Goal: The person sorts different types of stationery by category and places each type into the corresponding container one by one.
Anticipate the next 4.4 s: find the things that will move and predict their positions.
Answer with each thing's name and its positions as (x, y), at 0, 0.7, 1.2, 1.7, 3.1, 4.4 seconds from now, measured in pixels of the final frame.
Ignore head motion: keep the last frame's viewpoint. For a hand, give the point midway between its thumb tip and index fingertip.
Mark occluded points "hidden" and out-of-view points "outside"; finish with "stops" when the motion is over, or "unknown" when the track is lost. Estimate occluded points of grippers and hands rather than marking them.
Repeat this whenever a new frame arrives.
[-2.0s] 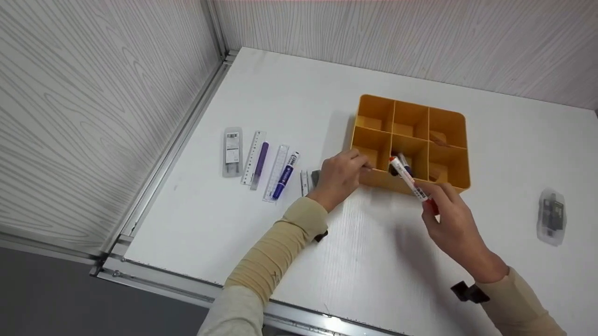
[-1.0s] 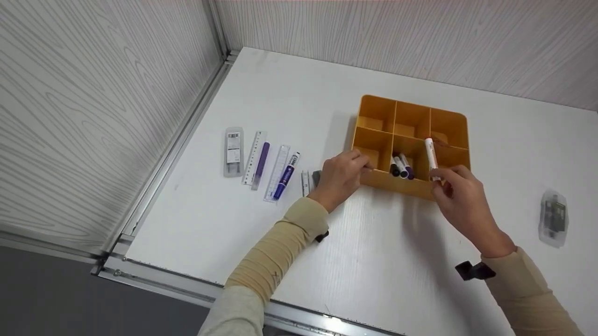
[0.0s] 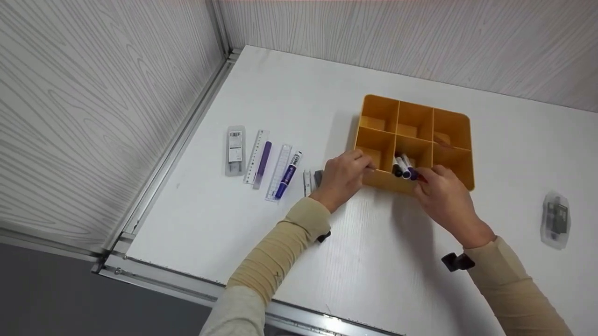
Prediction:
clear plastic compass case: (555, 220) (555, 220) (555, 220) (555, 220) (555, 216) (546, 185)
right hand: (412, 173) (420, 175) (454, 176) (499, 182) (550, 222) (543, 191)

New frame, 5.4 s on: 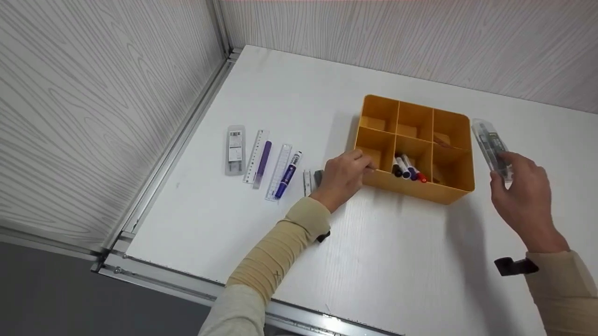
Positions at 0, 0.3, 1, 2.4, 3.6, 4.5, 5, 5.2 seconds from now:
clear plastic compass case: (492, 150) (475, 146) (430, 139) (411, 131) stops
right hand: (493, 160) (476, 153) (434, 145) (410, 132) (406, 133) (425, 133) (461, 161) (458, 176)

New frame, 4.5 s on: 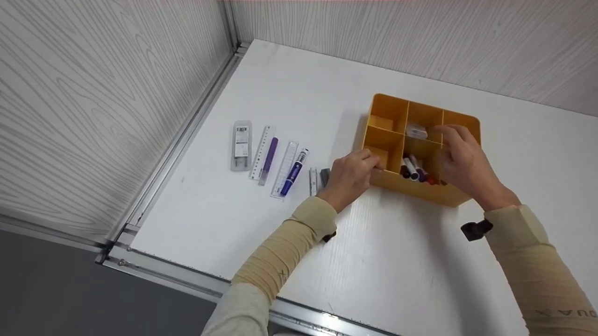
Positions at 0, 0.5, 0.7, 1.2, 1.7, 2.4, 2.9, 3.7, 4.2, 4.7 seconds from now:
gray-green eraser: (325, 175) (325, 175) (325, 175) (325, 175) (325, 175) (325, 175) (325, 175) (332, 178) (335, 176) (337, 156)
left hand: (370, 163) (373, 163) (373, 163) (377, 164) (373, 163) (376, 158) (348, 145) (328, 174) (331, 172) (337, 151)
right hand: (435, 135) (471, 164) (466, 179) (465, 187) (464, 185) (464, 188) stops

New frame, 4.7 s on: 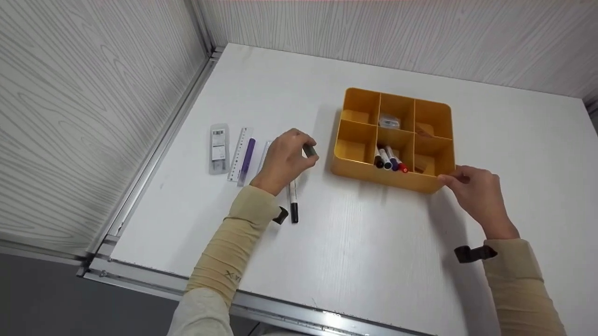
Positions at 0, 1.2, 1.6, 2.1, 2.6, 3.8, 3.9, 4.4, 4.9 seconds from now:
gray-green eraser: (309, 151) (411, 151) hidden hidden hidden hidden hidden hidden hidden
left hand: (311, 147) (410, 149) (430, 157) (440, 168) (437, 172) (438, 171) (441, 171) (442, 156) (419, 133)

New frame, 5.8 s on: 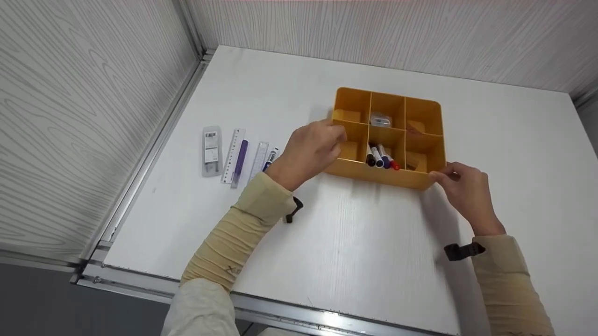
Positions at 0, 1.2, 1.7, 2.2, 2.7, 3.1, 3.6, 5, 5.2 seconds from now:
white marker with black cap: hidden (288, 196) (293, 197) (296, 190) (297, 187) (296, 172) (312, 149) (377, 144) (378, 149)
left hand: (335, 138) (291, 191) (300, 206) (300, 208) (304, 205) (297, 190) (311, 166) (376, 151) (379, 151)

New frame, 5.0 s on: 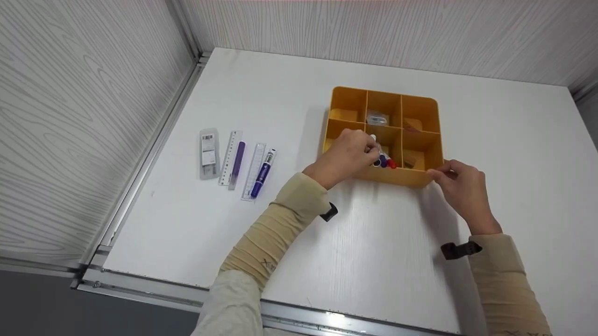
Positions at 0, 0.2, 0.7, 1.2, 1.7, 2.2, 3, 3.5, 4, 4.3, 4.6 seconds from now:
white marker with black cap: (373, 143) (374, 148) hidden hidden hidden (374, 155) stops
left hand: (372, 150) (375, 150) (379, 152) (382, 155) (377, 157) (378, 148) (335, 140) (298, 142) (273, 153) (265, 163) (266, 170)

